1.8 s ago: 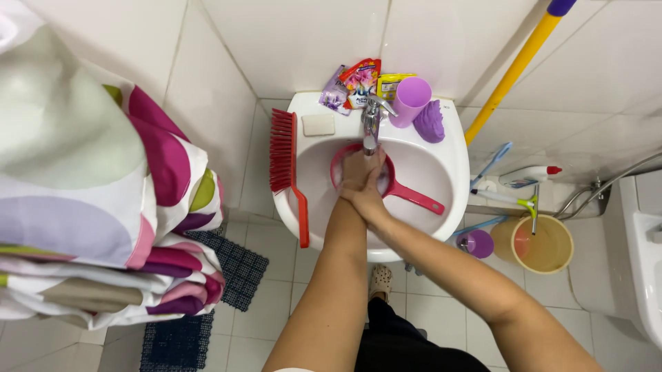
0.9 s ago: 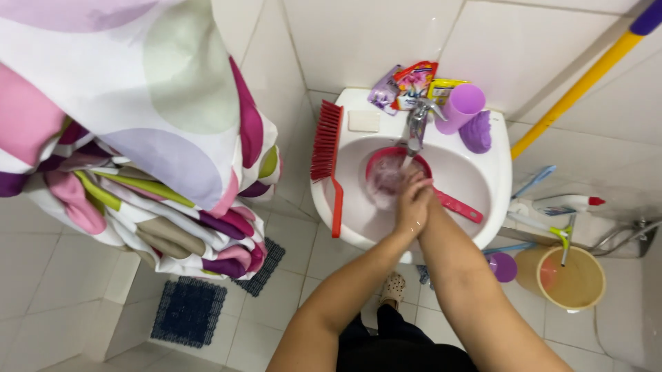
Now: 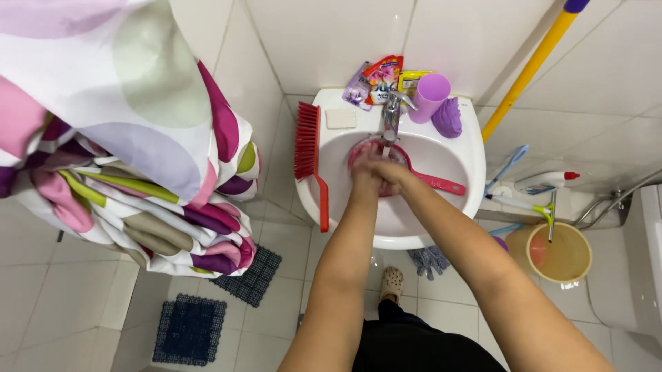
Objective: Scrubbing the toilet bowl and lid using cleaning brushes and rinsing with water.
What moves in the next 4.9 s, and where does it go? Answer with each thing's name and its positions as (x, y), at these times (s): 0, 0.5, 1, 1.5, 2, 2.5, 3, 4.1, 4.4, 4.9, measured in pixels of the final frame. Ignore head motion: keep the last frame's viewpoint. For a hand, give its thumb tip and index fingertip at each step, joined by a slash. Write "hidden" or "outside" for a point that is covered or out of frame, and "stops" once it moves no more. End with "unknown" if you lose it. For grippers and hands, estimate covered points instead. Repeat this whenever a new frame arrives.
chrome faucet lever: (405, 99) (405, 99) (405, 99) (405, 99) (405, 99) (405, 99) (405, 99) (396, 112) (397, 108) (388, 116)
left hand: (364, 146)/(374, 146) (386, 149)/(388, 146) (396, 157)/(393, 157) (375, 169)/(373, 165) (357, 201)/(357, 185) (353, 196)/(355, 189) (348, 193)/(349, 188) (352, 195)/(353, 184) stops
right hand: (363, 162)/(362, 160) (396, 150)/(396, 151) (386, 158)/(382, 157) (381, 162)/(381, 160) (396, 201)/(402, 189) (407, 213)/(408, 190) (407, 213)/(410, 190) (403, 135)/(405, 117) (402, 130)/(405, 118) (384, 135)/(394, 130)

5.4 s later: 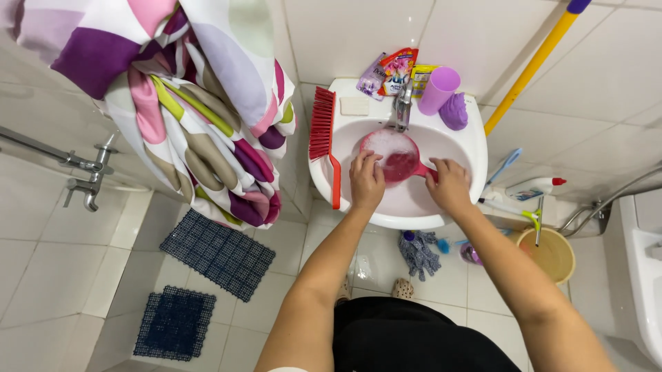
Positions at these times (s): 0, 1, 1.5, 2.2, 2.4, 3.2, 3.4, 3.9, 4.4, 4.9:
red scrub brush: (326, 145) (318, 134) (351, 165) (371, 168) (394, 179) (557, 300) (608, 328) outside (657, 298) (650, 255)
pink plastic water dipper: (395, 158) (385, 154) (391, 162) (472, 169) (513, 188) outside outside outside outside outside
left hand: (377, 164)/(380, 156) (343, 176)/(325, 152) (367, 204)/(349, 196) (378, 212)/(371, 204) (398, 226)/(396, 223) (547, 326)/(542, 306) (608, 354)/(599, 334) outside outside/(654, 301) (661, 263)/(649, 257)
right hand: (427, 176)/(430, 162) (419, 180)/(419, 185) (420, 177)/(419, 187) (497, 205)/(499, 209) (528, 226)/(533, 231) outside outside outside outside outside

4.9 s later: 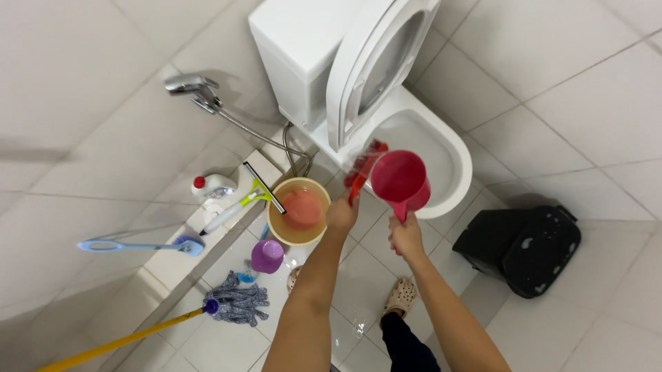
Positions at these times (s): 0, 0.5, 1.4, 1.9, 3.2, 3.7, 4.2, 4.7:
red scrub brush: (364, 170) (369, 127) (433, 162) (380, 128) (442, 185) (466, 176) (519, 213) (553, 217)
pink plastic water dipper: (400, 184) (423, 148) (480, 171) (473, 177) (527, 189) (541, 191) (580, 258) (606, 250)
left hand: (358, 195)/(352, 191) (363, 147)/(356, 146) (417, 177)/(412, 174) (370, 145)/(361, 143) (441, 199)/(439, 205) (479, 176)/(476, 180) (513, 235)/(507, 235) (532, 213)/(524, 206)
right hand: (391, 216)/(396, 221) (412, 173)/(416, 177) (464, 193)/(469, 198) (461, 203)/(465, 206) (516, 216)/(518, 218) (525, 220)/(529, 222) (556, 269)/(555, 274) (571, 240)/(574, 246)

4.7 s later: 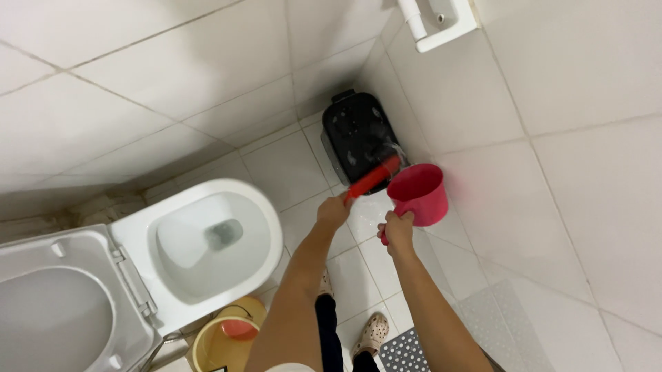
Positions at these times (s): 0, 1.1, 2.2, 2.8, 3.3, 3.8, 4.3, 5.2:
red scrub brush: (370, 180) (300, 239) outside outside outside outside stops
pink plastic water dipper: (417, 196) (418, 215) outside outside outside outside outside outside
left hand: (351, 196)/(344, 189) (297, 272)/(300, 264) outside outside outside outside outside outside
right hand: (387, 214)/(395, 213) (401, 251)/(408, 245) outside outside outside outside outside outside

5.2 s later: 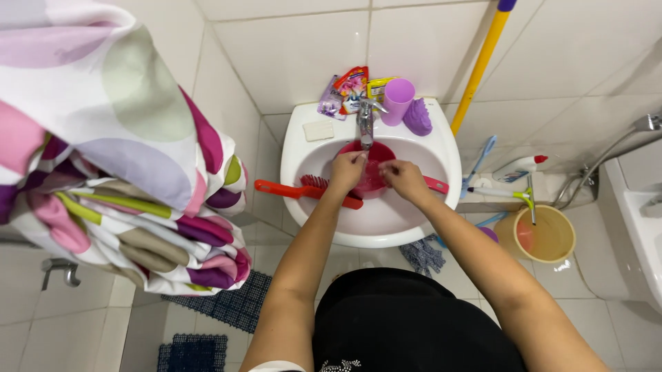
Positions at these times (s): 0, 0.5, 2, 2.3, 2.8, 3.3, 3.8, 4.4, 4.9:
left hand: (365, 154)/(365, 151) (349, 168)/(349, 160) (351, 178)/(353, 173) (351, 178)/(352, 173) (350, 178)/(352, 173) stops
right hand: (382, 172)/(380, 168) (371, 163)/(368, 160) (407, 187)/(393, 175) (406, 187)/(392, 175) (403, 187)/(390, 174) stops

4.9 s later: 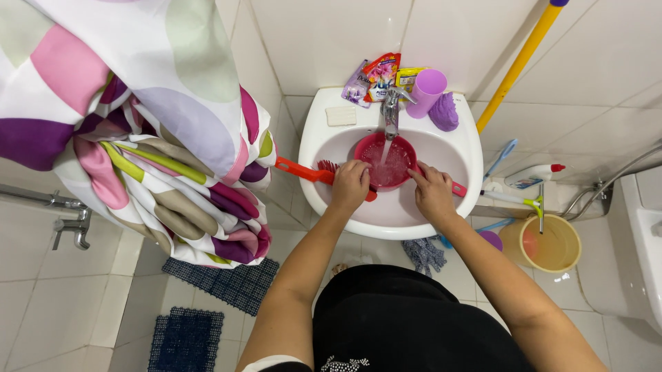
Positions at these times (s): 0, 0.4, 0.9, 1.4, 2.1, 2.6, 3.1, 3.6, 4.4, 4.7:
chrome faucet lever: (404, 95) (404, 95) (404, 95) (403, 92) (399, 78) stops
left hand: (367, 171)/(369, 166) (367, 170)/(370, 165) (361, 173)/(358, 164) (338, 182)/(337, 175) (367, 158)/(367, 154) (388, 133)/(387, 131) (363, 128)/(363, 124) (396, 140)/(390, 138) (385, 142)/(390, 142) (378, 145)/(383, 148)
right hand: (420, 186)/(409, 171) (420, 185)/(409, 169) (416, 165)/(411, 146) (410, 113)/(414, 94) (393, 149)/(391, 150) (390, 141)/(382, 142) (394, 138)/(384, 139) (382, 138)/(374, 139) (390, 153)/(389, 145) (382, 139)/(376, 141)

